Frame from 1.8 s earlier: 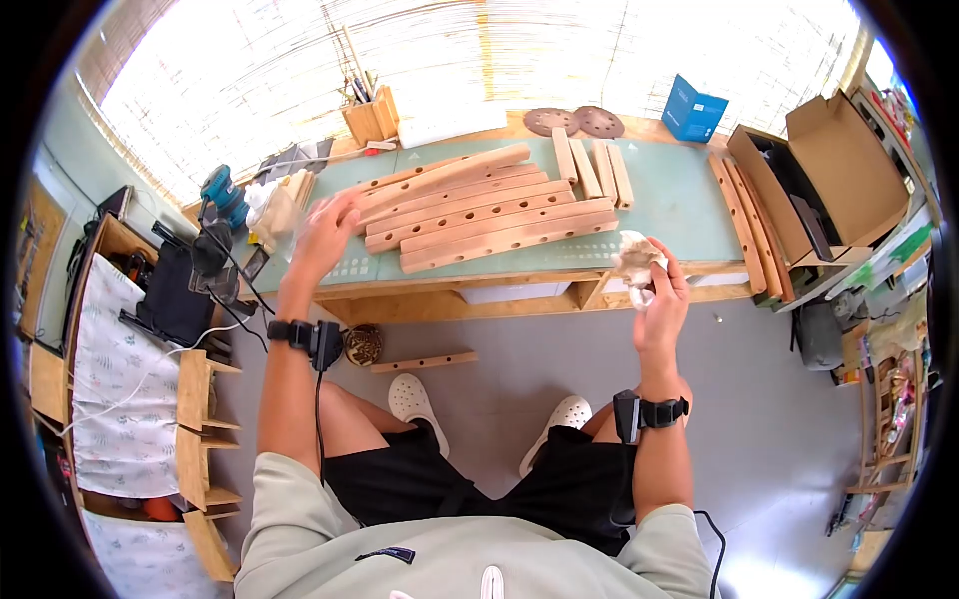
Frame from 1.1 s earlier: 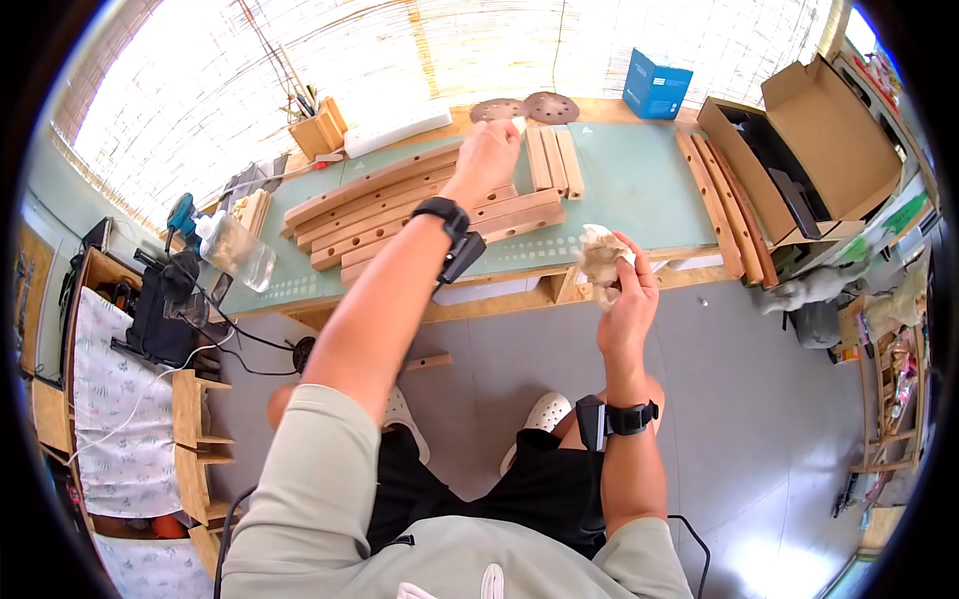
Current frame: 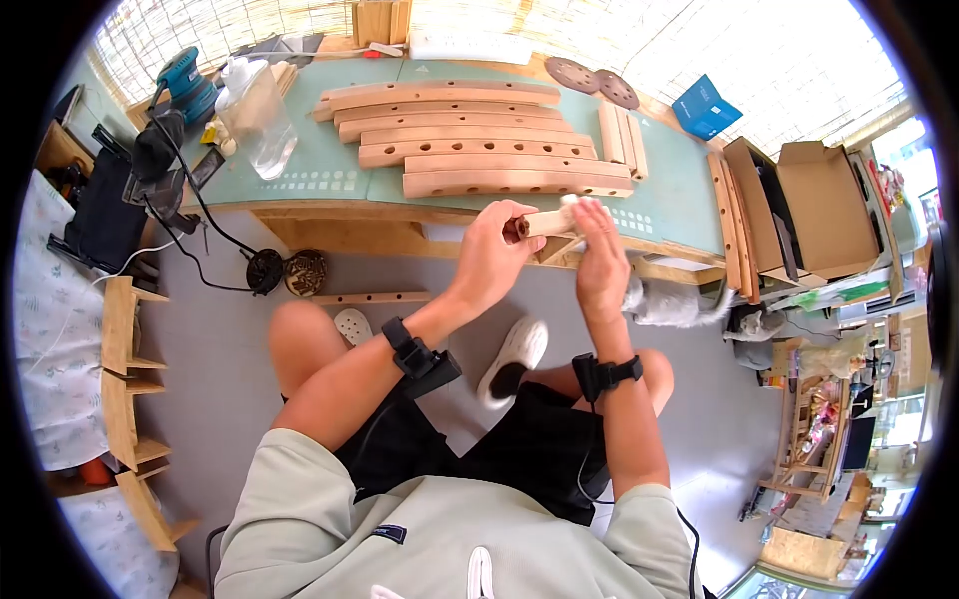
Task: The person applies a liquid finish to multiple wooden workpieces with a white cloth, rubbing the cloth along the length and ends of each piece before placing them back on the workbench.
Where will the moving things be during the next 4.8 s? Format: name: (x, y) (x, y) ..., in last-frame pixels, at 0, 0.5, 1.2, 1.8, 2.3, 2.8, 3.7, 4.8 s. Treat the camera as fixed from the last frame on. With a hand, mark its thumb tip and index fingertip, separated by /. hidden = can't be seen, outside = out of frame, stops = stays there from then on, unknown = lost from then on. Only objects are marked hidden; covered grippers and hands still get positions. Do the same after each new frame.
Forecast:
stained white cloth: (571, 202) (581, 199) (507, 213) (576, 205) (614, 204) (512, 215) (600, 193) (679, 223)
short wooden block: (548, 223) (556, 218) (560, 210) (548, 219) (557, 221) (562, 211) (551, 216) (426, 86)
left hand: (540, 233)/(533, 213) (544, 230)/(538, 203) (522, 234)/(522, 214) (536, 236)/(537, 216) (525, 232)/(522, 213) (531, 237)/(535, 209) (525, 236)/(529, 203) (620, 145)/(617, 143)
right hand: (590, 230)/(574, 202) (601, 223)/(591, 196) (530, 236)/(514, 214) (592, 231)/(584, 202) (631, 221)/(621, 194) (546, 237)/(532, 210) (626, 214)/(604, 195) (686, 232)/(688, 212)

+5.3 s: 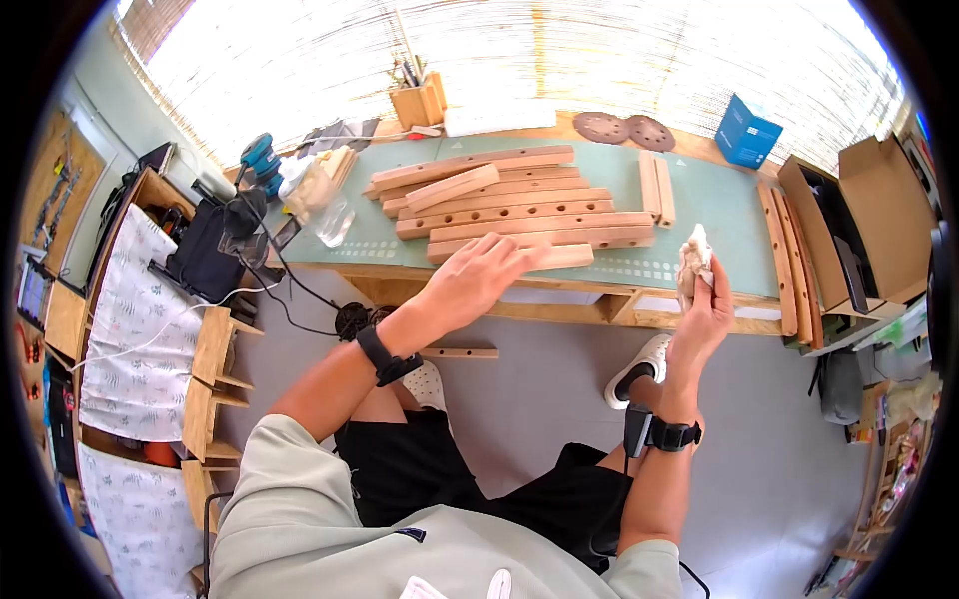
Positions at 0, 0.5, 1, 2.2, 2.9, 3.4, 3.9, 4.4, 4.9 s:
stained white cloth: (694, 262) (674, 266) (534, 254) (568, 237) (498, 266) (569, 242) (579, 227) (640, 251) (684, 255)
short wooden block: (548, 258) (524, 213) (538, 263) (541, 268) (558, 256) (546, 263) (545, 262) (471, 177) (463, 173)
short wooden block: (649, 184) (649, 184) (649, 184) (649, 184) (649, 184) (649, 184) (649, 184) (649, 184) (647, 157)
left hand: (517, 268)/(538, 248) (487, 222)/(499, 204) (500, 279)/(489, 257) (518, 288)/(521, 266) (517, 286)/(526, 264) (510, 281)/(518, 260) (512, 289)/(523, 268) (454, 197)/(442, 175) (643, 193)/(641, 186)
right hand: (701, 269)/(705, 249) (681, 272)/(682, 251) (567, 275)/(549, 250) (592, 261)/(569, 236) (528, 286)/(500, 262) (590, 267)/(570, 237) (597, 252)/(579, 230) (652, 263)/(645, 234) (689, 267)/(691, 239)

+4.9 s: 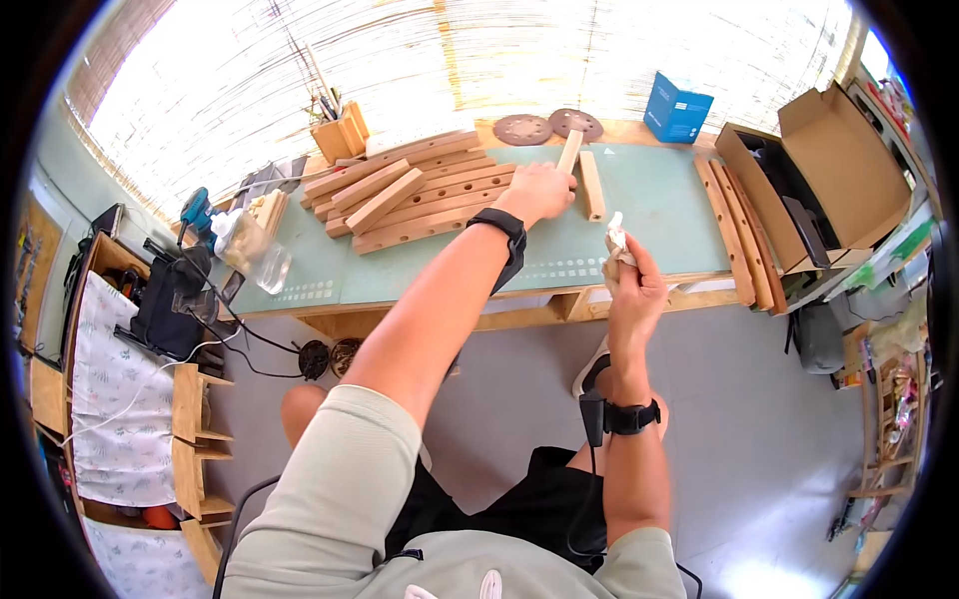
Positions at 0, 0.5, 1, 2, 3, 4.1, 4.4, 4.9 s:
stained white cloth: (616, 247) (584, 253) (458, 280) (536, 247) (446, 290) (621, 234) (652, 245) (480, 271)
short wooden block: (569, 153) (495, 261) (486, 289) (484, 286) (484, 276) (389, 209) stops
short wooden block: (592, 186) (592, 186) (592, 186) (592, 186) (592, 186) (592, 186) (590, 178) (480, 282)
left hand: (569, 190)/(567, 183) (455, 284)/(464, 259) (452, 316)/(443, 299) (446, 311)/(437, 283) (450, 317)/(458, 293) (502, 232)/(505, 198) (608, 221)/(603, 208) (448, 306)/(442, 284)
right hand: (624, 258)/(621, 230) (593, 267)/(586, 237) (483, 302)/(460, 283) (554, 263)/(537, 240) (473, 308)/(444, 289) (626, 244)/(623, 220) (662, 242)/(664, 224) (505, 295)/(481, 273)

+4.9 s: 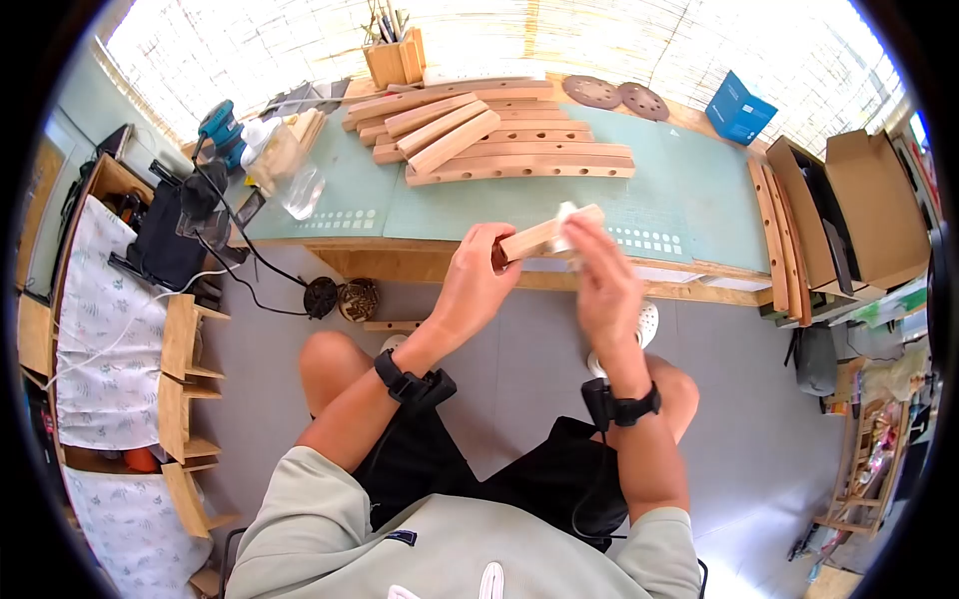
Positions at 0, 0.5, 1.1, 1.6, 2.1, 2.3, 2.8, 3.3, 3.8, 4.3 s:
stained white cloth: (565, 223) (611, 204) (548, 217) (565, 218) (608, 204) (554, 225) (593, 198) (607, 216) (574, 208) (625, 215)
short wooden block: (545, 235) (556, 236) (550, 243) (549, 236) (551, 239) (549, 238) (551, 233) (552, 242) (543, 243) (497, 141)
left hand: (516, 255)/(512, 230) (522, 265)/(517, 239) (523, 266)/(522, 240) (526, 264)/(529, 237) (517, 262)/(515, 230) (523, 269)/(528, 243) (521, 264)/(526, 243) (514, 256)/(525, 234) (521, 267)/(528, 243) (478, 157)/(457, 130)
right hand: (585, 254)/(568, 225) (627, 223)/(611, 201) (571, 241)/(551, 218) (576, 251)/(558, 223) (620, 217)/(603, 192) (578, 245)/(562, 217) (612, 220)/(593, 195) (623, 231)/(608, 202) (593, 231)/(577, 206) (637, 230)/(628, 199)

